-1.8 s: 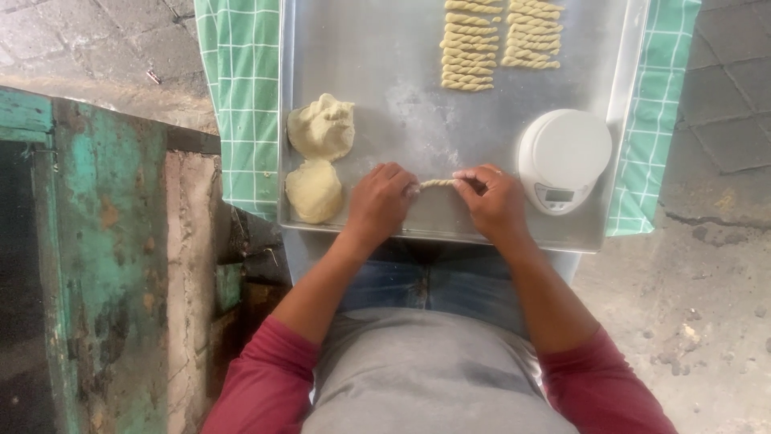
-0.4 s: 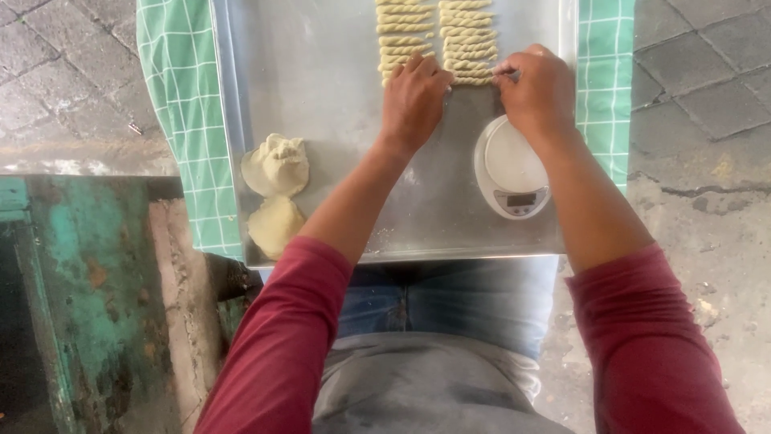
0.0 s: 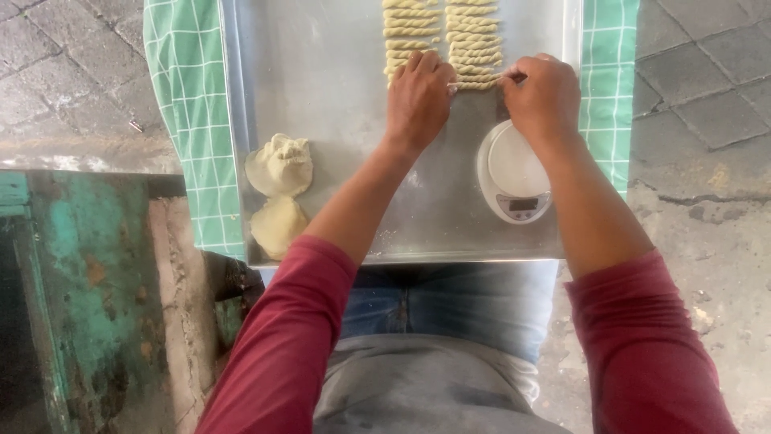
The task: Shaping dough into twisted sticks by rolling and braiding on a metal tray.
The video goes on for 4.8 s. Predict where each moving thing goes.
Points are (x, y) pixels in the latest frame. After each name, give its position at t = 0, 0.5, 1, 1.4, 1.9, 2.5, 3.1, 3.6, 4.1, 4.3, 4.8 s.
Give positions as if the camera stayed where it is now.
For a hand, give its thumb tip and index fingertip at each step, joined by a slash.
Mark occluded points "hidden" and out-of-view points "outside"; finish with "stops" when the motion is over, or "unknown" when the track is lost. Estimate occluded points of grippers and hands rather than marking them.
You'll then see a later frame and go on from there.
small dough piece: hidden hidden hidden hidden (298, 154) (386, 203) (394, 192) (391, 186) (388, 195) (388, 196) (403, 192)
left hand: (443, 85)/(447, 81) (383, 80)/(391, 63) (313, 179)/(280, 136) (308, 169)/(292, 146) (307, 162)/(298, 151) (313, 159)/(263, 112) (385, 199)/(386, 183) (384, 194)/(386, 184) (381, 196)/(381, 196) (380, 196)/(382, 196) (356, 184)/(358, 182)
right hand: (506, 79)/(506, 81) (485, 108)/(489, 104) (380, 234)/(379, 223) (373, 227)/(373, 216) (300, 161)/(300, 146) (388, 200)/(385, 195) (394, 195)/(397, 177) (392, 191)/(395, 177) (394, 189)/(391, 187) (394, 190)/(391, 188) (401, 193)/(399, 189)

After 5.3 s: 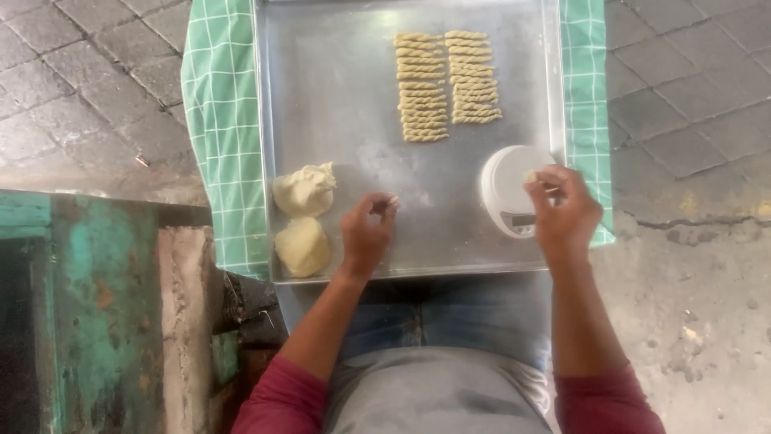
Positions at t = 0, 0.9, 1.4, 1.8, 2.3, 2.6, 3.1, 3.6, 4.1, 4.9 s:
left hand: (393, 204)/(390, 200) (404, 209)/(405, 208) (407, 212)/(408, 216) (407, 213)/(408, 215) (412, 218)/(410, 219) (405, 210)/(403, 210) (408, 212)/(409, 203) (407, 213)/(411, 208) (410, 215)/(412, 212) (392, 209)/(400, 220)
right hand: (529, 180)/(542, 173) (433, 215)/(438, 199) (409, 219)/(413, 209) (411, 216)/(413, 210) (419, 218)/(419, 213) (426, 213)/(425, 208) (423, 210)/(426, 210) (467, 199)/(461, 202) (530, 182)/(534, 181) (574, 171)/(571, 172)

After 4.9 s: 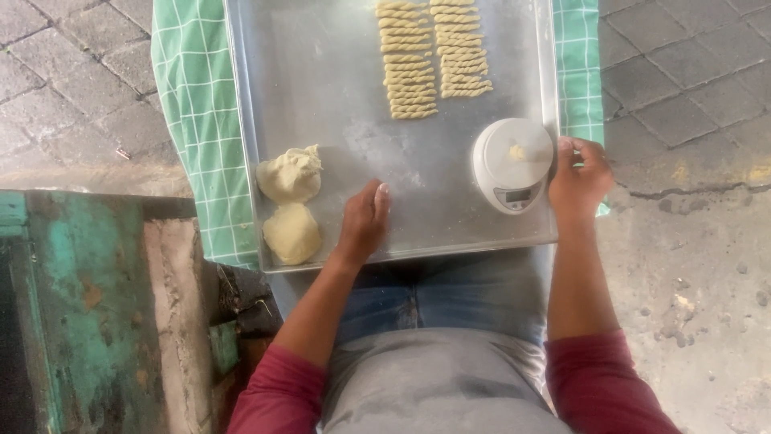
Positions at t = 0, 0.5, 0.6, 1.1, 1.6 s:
left hand: (380, 188)/(390, 200) (380, 188)/(391, 200) (380, 187)/(390, 199) (305, 161)/(308, 167) (309, 166)/(308, 158)
right hand: (566, 140)/(563, 142) (562, 141)/(562, 140) (563, 141)/(564, 140) (559, 145)/(558, 142) (516, 149)/(524, 145)

